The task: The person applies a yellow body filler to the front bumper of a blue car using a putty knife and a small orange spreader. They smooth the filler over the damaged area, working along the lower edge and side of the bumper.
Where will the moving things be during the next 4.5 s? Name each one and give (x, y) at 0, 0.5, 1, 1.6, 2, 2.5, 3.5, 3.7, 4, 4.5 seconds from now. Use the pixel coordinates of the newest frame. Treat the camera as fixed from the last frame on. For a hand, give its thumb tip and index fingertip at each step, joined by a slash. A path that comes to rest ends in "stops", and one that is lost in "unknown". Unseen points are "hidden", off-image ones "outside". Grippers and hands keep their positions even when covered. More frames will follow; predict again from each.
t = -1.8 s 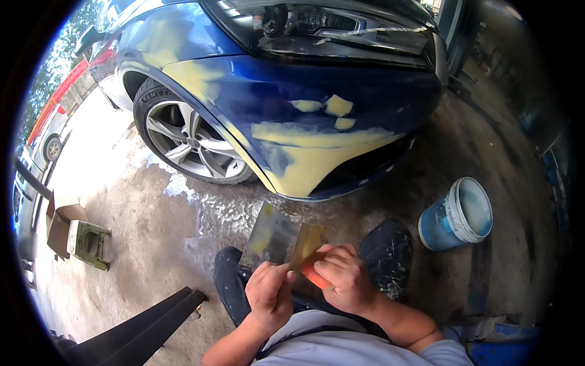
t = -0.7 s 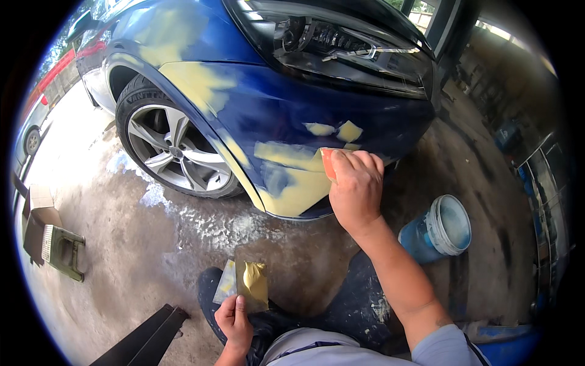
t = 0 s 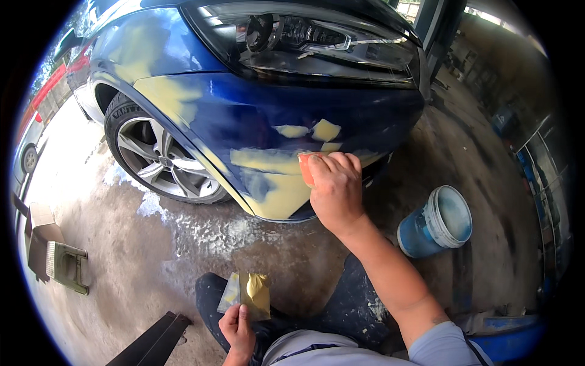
small orange spreader: (306, 168) (314, 165) (324, 223) (298, 298) (330, 167) (342, 167) (387, 160) (376, 162) (338, 168) (255, 171)
metal putty knives with yellow filler: (249, 295) (255, 293) (262, 284) (261, 273) (247, 288) (252, 293) (272, 292) (267, 293) (262, 290) (221, 292)
left hand: (243, 305)/(246, 309) (250, 305)/(253, 307) (254, 295)/(259, 294) (258, 296)/(263, 294) (238, 302)/(242, 303) (245, 304)/(248, 305) (262, 302)/(264, 304) (259, 303)/(262, 306) (253, 299)/(258, 301) (213, 300)/(219, 303)
right hand: (316, 170)/(311, 166) (326, 167)/(321, 164) (327, 226)/(319, 220) (304, 298)/(296, 291) (337, 167)/(334, 166) (352, 168)/(344, 165) (381, 169)/(377, 157) (374, 169)/(368, 153) (339, 176)/(334, 160) (253, 183)/(261, 170)

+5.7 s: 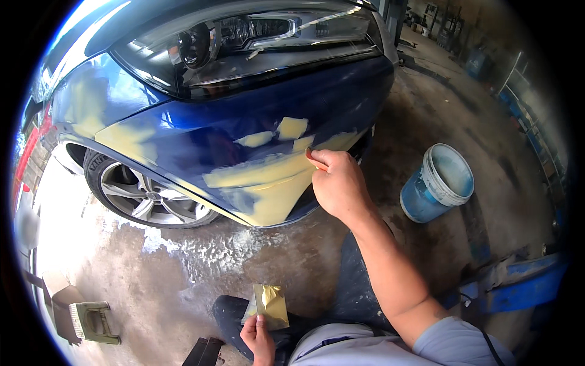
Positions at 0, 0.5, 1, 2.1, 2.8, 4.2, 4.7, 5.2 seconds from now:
small orange spreader: (315, 160) (245, 184) (213, 201) (267, 183) (312, 190) (330, 168) (253, 204) (254, 258)
metal putty knives with yellow filler: (268, 307) (253, 311) (252, 324) (259, 315) (260, 323) (274, 316) (264, 319) (253, 322)
left hand: (259, 315)/(264, 317) (245, 319)/(252, 323) (244, 336)/(250, 333) (251, 325)/(257, 328) (251, 335)/(256, 330) (265, 325)/(271, 329) (256, 328)/(262, 330) (241, 333)/(247, 329)
right hand: (320, 168)/(311, 155) (253, 193)/(252, 189) (225, 207)/(225, 203) (269, 196)/(268, 179) (307, 197)/(304, 185) (327, 175)/(319, 158) (257, 210)/(254, 195) (255, 261)/(242, 249)

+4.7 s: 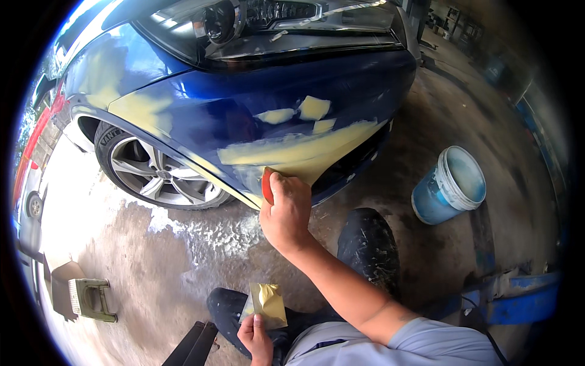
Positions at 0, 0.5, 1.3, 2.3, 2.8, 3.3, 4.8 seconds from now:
small orange spreader: (268, 185) (263, 241) (323, 307) (290, 278) (272, 289) (288, 193) (276, 210)
metal putty knives with yellow filler: (266, 306) (255, 308) (283, 303) (264, 281) (218, 270) (211, 253) (230, 241)
left hand: (257, 315)/(262, 317) (241, 318)/(248, 315) (270, 306)/(282, 309) (266, 303)/(267, 293) (231, 297)/(222, 281) (212, 266)/(213, 260) (225, 252)/(229, 248)
right hand: (271, 191)/(269, 176) (264, 244)/(252, 230) (326, 311)/(298, 272) (301, 279)/(291, 278) (278, 291)/(263, 288) (296, 200)/(283, 190) (278, 212)/(276, 213)

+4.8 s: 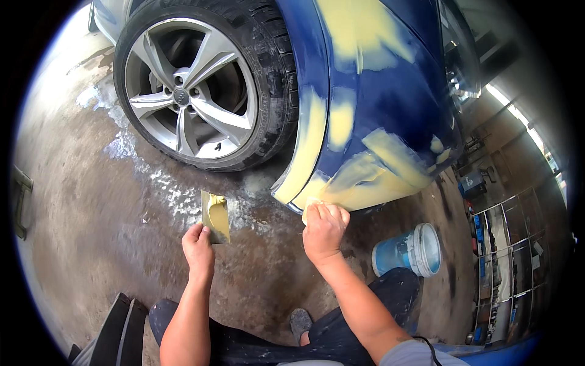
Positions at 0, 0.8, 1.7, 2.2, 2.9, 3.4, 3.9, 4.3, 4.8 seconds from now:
small orange spreader: (311, 210) (358, 184) (363, 209) (361, 196) (395, 203) (349, 218) (387, 205) (419, 197) (365, 209)
right hand: (312, 214)/(310, 214) (359, 195)/(355, 181) (359, 213)/(359, 208) (362, 204)/(359, 197) (391, 209)/(394, 204) (349, 221)/(347, 216) (384, 208)/(388, 204) (414, 194)/(416, 186) (367, 212)/(369, 207)

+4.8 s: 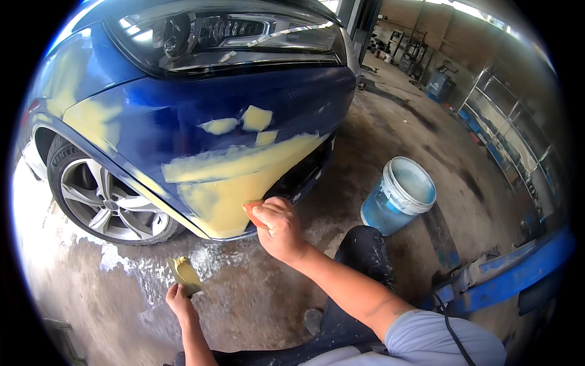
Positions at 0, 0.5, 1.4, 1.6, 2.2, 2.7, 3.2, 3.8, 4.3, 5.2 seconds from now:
small orange spreader: (255, 213) (326, 158) (328, 158) (315, 180) (254, 281) (329, 167) (286, 196) (254, 203) (229, 186) (210, 198)
metal putty knives with yellow filler: (186, 275) (181, 279) (180, 281) (180, 280) (234, 300) (219, 299) (212, 297) (206, 297) (204, 296) (194, 295)
left hand: (180, 283)/(185, 283) (176, 287)/(181, 286) (174, 289)/(179, 287) (175, 290)/(179, 288) (221, 308)/(227, 304) (204, 307)/(211, 304) (199, 305)/(206, 302) (194, 306)/(200, 303) (192, 308)/(199, 306) (183, 306)/(189, 304)
right hand: (261, 214)/(255, 210) (325, 155)/(329, 142) (328, 157)/(332, 144) (318, 182)/(321, 170) (259, 294)/(245, 278) (330, 164)/(329, 154) (284, 198)/(284, 190) (258, 211)/(253, 196) (222, 201)/(229, 182) (215, 207)/(208, 201)

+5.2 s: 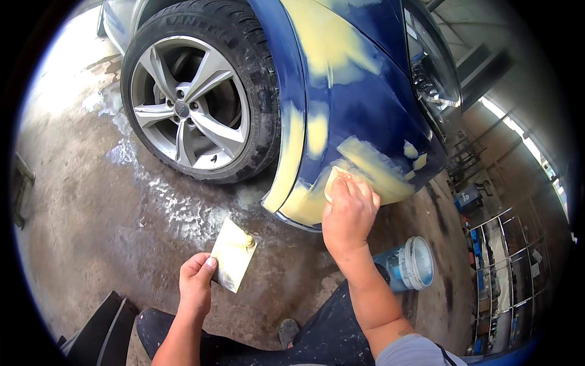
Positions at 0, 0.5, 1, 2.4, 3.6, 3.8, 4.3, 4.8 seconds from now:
small orange spreader: (337, 183) (337, 172) (296, 207) (356, 219) (327, 232) (335, 239) (326, 231) (309, 215)
metal putty knives with yellow filler: (233, 253) (238, 249) (236, 250) (224, 255) (228, 254) (231, 250) (226, 255) (218, 257)
left hand: (213, 258)/(220, 259) (218, 254)/(226, 255) (216, 255)/(224, 256) (207, 259)/(214, 261) (210, 257)/(216, 258) (211, 253)/(219, 254) (206, 258)/(212, 259) (198, 259)/(205, 260)
right hand: (335, 193)/(335, 185) (337, 186)/(335, 168) (291, 210)/(293, 208) (356, 226)/(357, 224) (328, 239)/(326, 233) (332, 240)/(335, 231) (324, 232)/(329, 225) (297, 216)/(308, 202)

